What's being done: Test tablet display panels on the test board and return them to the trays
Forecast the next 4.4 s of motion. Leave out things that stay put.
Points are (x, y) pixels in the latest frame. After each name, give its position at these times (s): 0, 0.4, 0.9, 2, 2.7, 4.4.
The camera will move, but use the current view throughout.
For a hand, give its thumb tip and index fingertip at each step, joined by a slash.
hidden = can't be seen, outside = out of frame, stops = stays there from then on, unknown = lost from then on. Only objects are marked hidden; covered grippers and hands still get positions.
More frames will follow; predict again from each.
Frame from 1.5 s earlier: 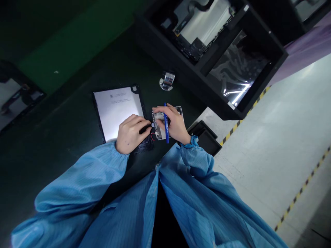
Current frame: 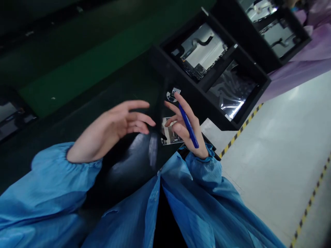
tablet display panel: (158, 124) (142, 129) (130, 129) (131, 125) (137, 128) (142, 133)
blue pen: (188, 126) (177, 133) (184, 129) (156, 133) (170, 106) (165, 96)
clear protective film: hidden (142, 129) (130, 127) (131, 124) (137, 126) (90, 124)
left hand: (126, 106)/(146, 104) (109, 115)/(126, 116) (107, 119)/(121, 121) (108, 120)/(120, 124) (110, 124)/(122, 123) (117, 124)/(133, 125)
right hand: (171, 127)/(175, 93) (159, 120)/(161, 102) (180, 119)/(180, 126) (142, 131)/(159, 103) (159, 91)/(163, 94) (148, 95)/(147, 65)

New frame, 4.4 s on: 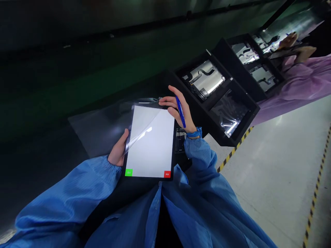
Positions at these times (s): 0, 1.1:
blue pen: (180, 112) (184, 106)
clear protective film: (114, 127) (142, 129)
left hand: (129, 130)/(143, 133) (127, 129)/(135, 129)
right hand: (169, 109)/(168, 86) (178, 93)/(174, 95)

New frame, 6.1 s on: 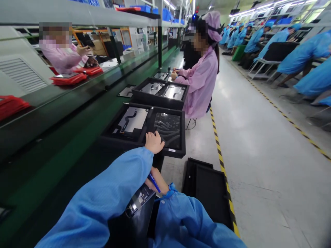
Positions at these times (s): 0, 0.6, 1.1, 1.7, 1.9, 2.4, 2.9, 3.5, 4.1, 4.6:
tablet display panel: (167, 130) (139, 117) (47, 221) (87, 207) (87, 204) (88, 200) (89, 197) (72, 211) (85, 203) (91, 197)
blue pen: (154, 183) (153, 178) (146, 196) (135, 184) (130, 204) (114, 217) (114, 210) (95, 186) (128, 178) (134, 184)
test circuit board: (141, 198) (140, 189) (140, 184) (133, 173) (132, 173) (132, 173) (132, 173) (132, 173) (133, 174) (136, 176)
clear protective film: (167, 130) (140, 117) hidden hidden hidden hidden hidden hidden hidden hidden
left hand: (162, 140)/(156, 131) (117, 118)/(113, 115) outside/(63, 222) (121, 225)/(114, 199) (95, 245)/(85, 205) unknown
right hand: (138, 177)/(138, 171) (141, 170)/(137, 169) (135, 207)/(131, 191) (125, 177)/(123, 169) (110, 200)/(112, 197) (89, 223)/(103, 222) (95, 212)/(106, 215) (73, 192)/(83, 185) (118, 173)/(114, 172) (123, 177)/(118, 178)

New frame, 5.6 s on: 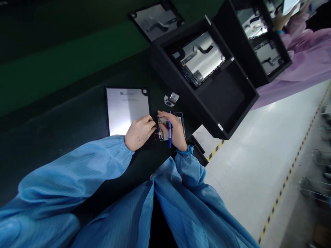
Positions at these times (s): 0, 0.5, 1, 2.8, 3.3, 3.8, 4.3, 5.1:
tablet display panel: (128, 116) (128, 121) (130, 124) (131, 124) (132, 125) (131, 115) (135, 126) hidden
blue pen: (170, 131) (177, 141) (163, 136) (182, 128) (164, 136) (156, 141) (166, 139) (172, 135)
test circuit board: (171, 127) (171, 126) (176, 125) (170, 126) (178, 140) stops
clear protective film: hidden hidden hidden (131, 123) (133, 124) (130, 113) (136, 125) (140, 127)
left hand: (155, 126)/(154, 127) (141, 126)/(134, 102) (95, 128)/(105, 126) (107, 119)/(118, 113) (111, 120)/(123, 118) unknown
right hand: (161, 123)/(158, 117) (158, 132)/(162, 117) (153, 150)/(151, 113) (179, 117)/(175, 117) (149, 130)/(168, 102) (143, 138)/(163, 107) (155, 127)/(170, 106) (151, 130)/(163, 126)

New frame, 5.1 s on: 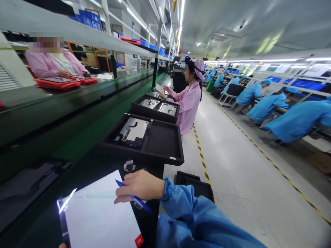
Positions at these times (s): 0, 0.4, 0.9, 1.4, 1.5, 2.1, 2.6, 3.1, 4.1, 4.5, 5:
tablet display panel: hidden hidden (107, 233) (102, 226) (102, 227) (99, 226) (99, 227) (95, 227) (97, 233) (92, 234) (95, 235)
blue pen: (133, 196) (144, 200) (115, 179) (123, 177) (121, 171) (120, 167) (122, 166) (107, 228) (144, 182) (137, 195) (130, 202)
test circuit board: (139, 202) (139, 202) (139, 202) (139, 202) (139, 202) (139, 202) (139, 202) (139, 202) (135, 190) stops
clear protective film: (99, 216) (98, 225) outside outside outside (43, 234) (43, 235) (99, 225) (98, 233) (93, 234) (96, 235)
right hand: (111, 209)/(124, 195) (123, 209)/(131, 198) (82, 187)/(97, 188) (104, 189)/(101, 165) (103, 175)/(99, 162) (101, 168)/(95, 166) (104, 162)/(101, 162) outside/(84, 235) (135, 177)/(134, 177) (130, 198)/(130, 194) (126, 203)/(130, 192)

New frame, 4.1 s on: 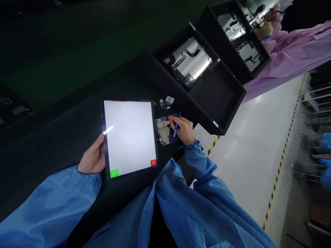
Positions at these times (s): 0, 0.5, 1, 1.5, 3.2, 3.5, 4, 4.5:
tablet display panel: (130, 138) (126, 137) (127, 138) (128, 138) hidden (88, 43) (64, 54) (64, 54)
tablet display panel: (188, 61) (188, 61) (188, 61) (188, 61) (188, 61) (188, 61) (189, 63) (199, 29)
blue pen: (176, 128) (167, 135) (158, 136) (159, 134) (183, 138) (183, 139) (183, 139) (180, 139)
test circuit board: (167, 130) (167, 129) (168, 129) (173, 132) (178, 133) (179, 132) (181, 133) (178, 132)
right hand: (171, 119)/(168, 118) (160, 132)/(161, 130) (155, 134)/(161, 128) (157, 133)/(163, 129) (180, 128)/(180, 121) (181, 129)/(181, 123) (181, 129)/(181, 124) (174, 133)/(176, 126)

